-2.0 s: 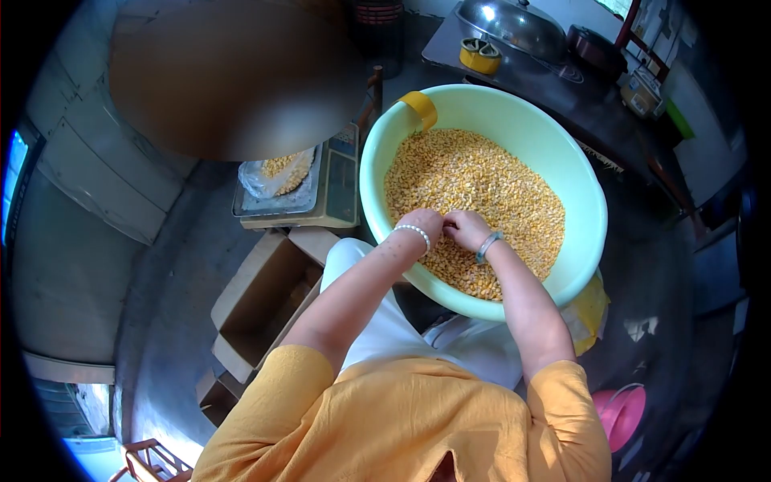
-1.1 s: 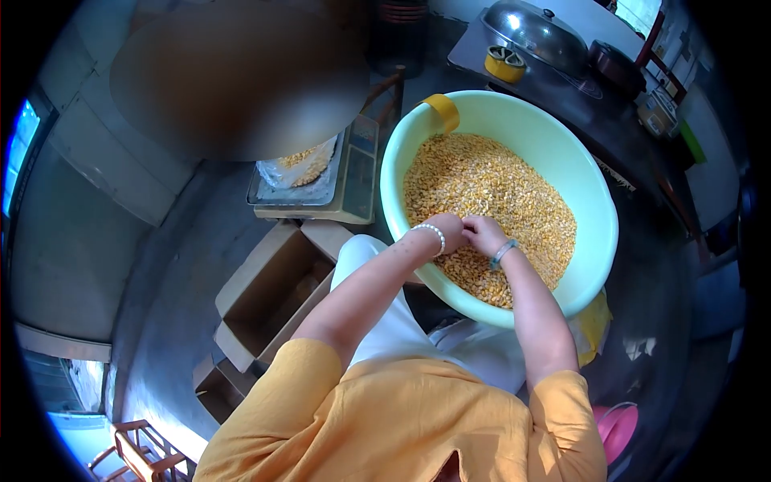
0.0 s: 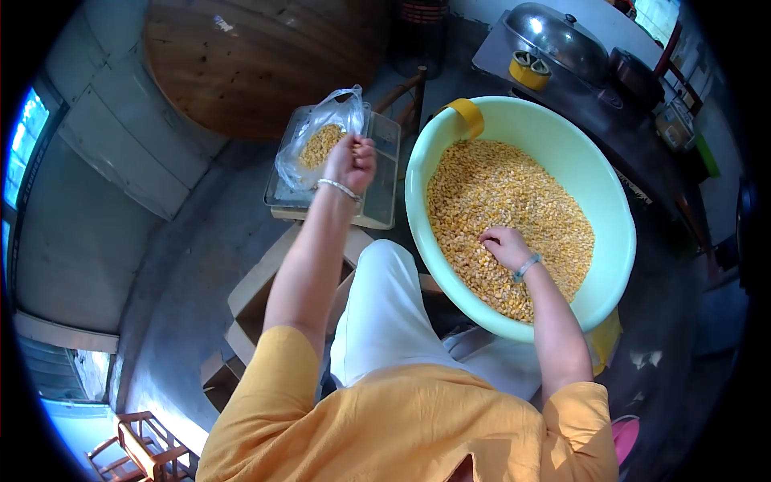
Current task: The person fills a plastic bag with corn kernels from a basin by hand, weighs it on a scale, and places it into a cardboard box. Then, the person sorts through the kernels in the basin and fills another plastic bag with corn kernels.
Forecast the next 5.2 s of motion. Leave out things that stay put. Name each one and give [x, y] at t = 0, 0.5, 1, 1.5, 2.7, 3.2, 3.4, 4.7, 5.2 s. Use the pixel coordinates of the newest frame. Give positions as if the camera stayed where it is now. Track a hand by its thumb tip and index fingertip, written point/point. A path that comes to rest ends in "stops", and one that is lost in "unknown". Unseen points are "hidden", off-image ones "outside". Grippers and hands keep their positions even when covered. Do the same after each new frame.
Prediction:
left hand: [352, 131]/[357, 139] [290, 117]/[305, 123] [471, 187]/[462, 182] [473, 238]/[471, 231] [471, 224]/[468, 223] [474, 228]/[470, 224] [476, 228]/[470, 225] [487, 232]/[479, 234] [381, 130]/[383, 142]

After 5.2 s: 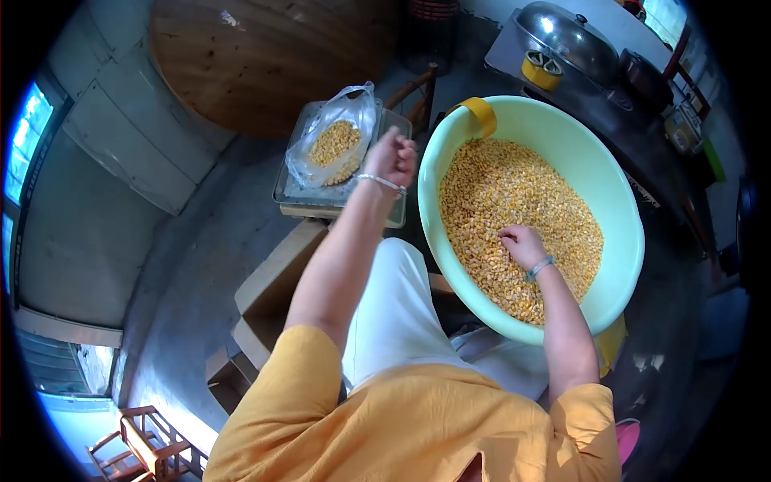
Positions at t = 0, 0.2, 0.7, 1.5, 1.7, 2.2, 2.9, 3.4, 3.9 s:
large open cardboard box: [287, 289] [287, 289] [287, 289] [287, 289] [287, 289] [287, 289] [287, 289] [305, 294] [299, 299]
left hand: [395, 128]/[397, 140] [332, 126]/[339, 128] [301, 113]/[317, 121] [486, 263]/[475, 254] [483, 264]/[475, 256] [493, 249]/[484, 243] [461, 221]/[460, 216] [305, 337]/[291, 325] [314, 345]/[307, 347]

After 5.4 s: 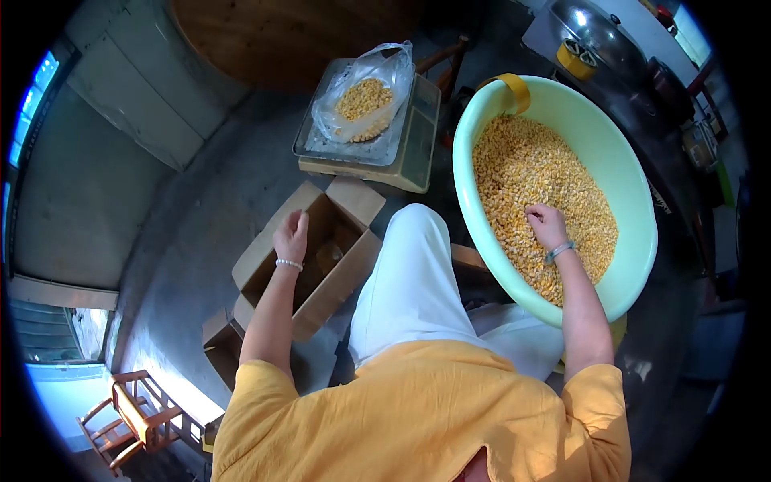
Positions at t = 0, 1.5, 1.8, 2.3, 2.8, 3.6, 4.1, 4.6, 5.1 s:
clear plastic bag of corn kernels: [363, 101] [392, 88] [431, 75] [618, 193] [580, 215] [579, 229] [580, 238] [572, 238] [558, 241]
left hand: [305, 216]/[299, 211] [393, 31]/[388, 37] [422, 3]/[413, 9] [589, 90]/[580, 91] [605, 161]/[593, 161] [604, 194]/[607, 192] [612, 212]/[619, 207] [552, 219]/[561, 197] [559, 211]/[562, 201]
right hand: [529, 215]/[526, 213] [533, 212]/[528, 213] [548, 201]/[543, 202] [598, 182]/[595, 177] [559, 192]/[569, 171] [565, 190]/[558, 186] [580, 198]/[566, 202] [610, 195]/[568, 195] [595, 193]/[558, 200]

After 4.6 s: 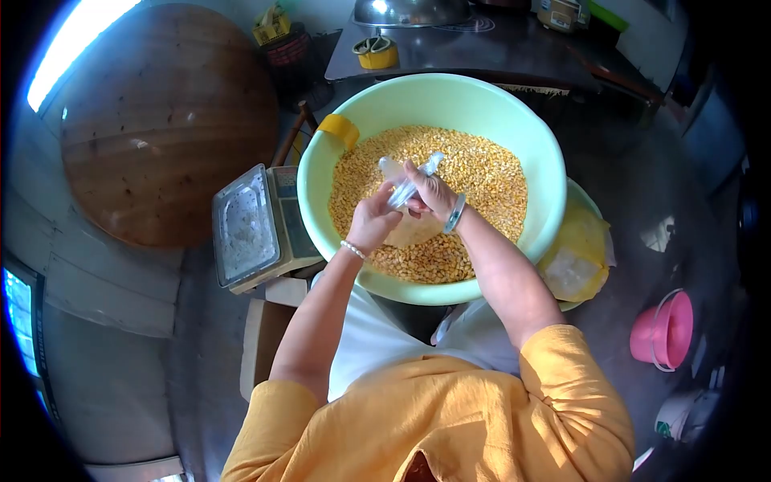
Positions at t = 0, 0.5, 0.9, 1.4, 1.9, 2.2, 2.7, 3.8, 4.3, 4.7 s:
clear plastic bag of corn kernels: [410, 222] [400, 234] [402, 232] [396, 232] [398, 232] [397, 230] [400, 234] [400, 221] [250, 265] [255, 344]
left hand: [398, 216]/[399, 190] [396, 206]/[395, 195] [374, 195]/[384, 189] [382, 200]/[384, 200] [362, 219]/[361, 219] [364, 201]/[363, 200] [396, 206]/[388, 181] [393, 197]/[391, 201] [224, 238]/[233, 242] [239, 325]/[241, 327]
right hand: [410, 160]/[385, 191] [398, 170]/[383, 200] [395, 203]/[391, 205] [401, 205]/[396, 204] [411, 207]/[415, 212] [397, 187]/[406, 197] [392, 191]/[398, 202] [416, 155]/[412, 163] [418, 156]/[411, 167] [411, 164]/[406, 175]

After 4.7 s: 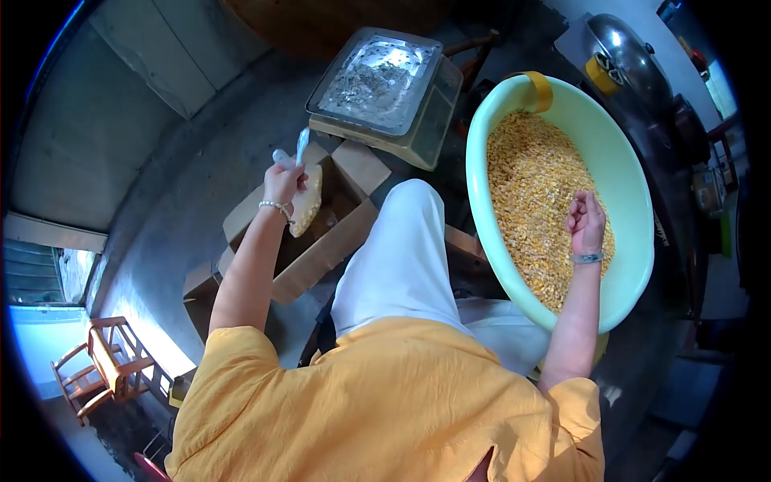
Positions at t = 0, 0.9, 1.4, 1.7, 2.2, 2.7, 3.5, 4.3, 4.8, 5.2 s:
clear plastic bag of corn kernels: [304, 196] [330, 214] [336, 218] [338, 213] [338, 218] [336, 211] [339, 204] stops
left hand: [303, 164]/[303, 168] [328, 208]/[326, 206] [335, 211]/[331, 208] [344, 214]/[341, 218] [339, 225]/[334, 229] [358, 222]/[351, 226] [342, 205]/[343, 197] [418, 185]/[426, 179] [527, 252]/[525, 234] [529, 230]/[524, 216]
right hand: [592, 193]/[579, 194] [565, 196]/[555, 200] [553, 200]/[545, 207] [550, 200]/[542, 207] [545, 198]/[537, 204] [544, 191]/[536, 198] [540, 193]/[532, 199] [532, 273]/[529, 267] [545, 274]/[543, 262] [591, 247]/[589, 242]

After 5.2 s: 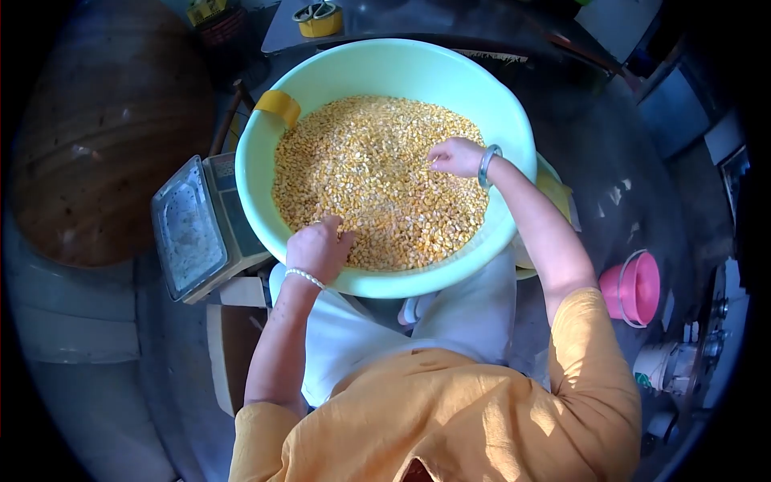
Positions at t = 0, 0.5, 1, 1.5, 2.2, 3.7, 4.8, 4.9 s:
left hand: [349, 233]/[337, 226] [343, 228]/[332, 226] [342, 231]/[332, 227] [344, 234]/[333, 232] [341, 230]/[332, 227] [333, 226]/[328, 235] stops
right hand: [431, 166]/[429, 161] [410, 124]/[417, 120] [423, 168]/[421, 162] [443, 221]/[441, 205] [424, 103]/[430, 102] [394, 236]/[372, 214] [324, 98]/[335, 101] [316, 107]/[327, 109]

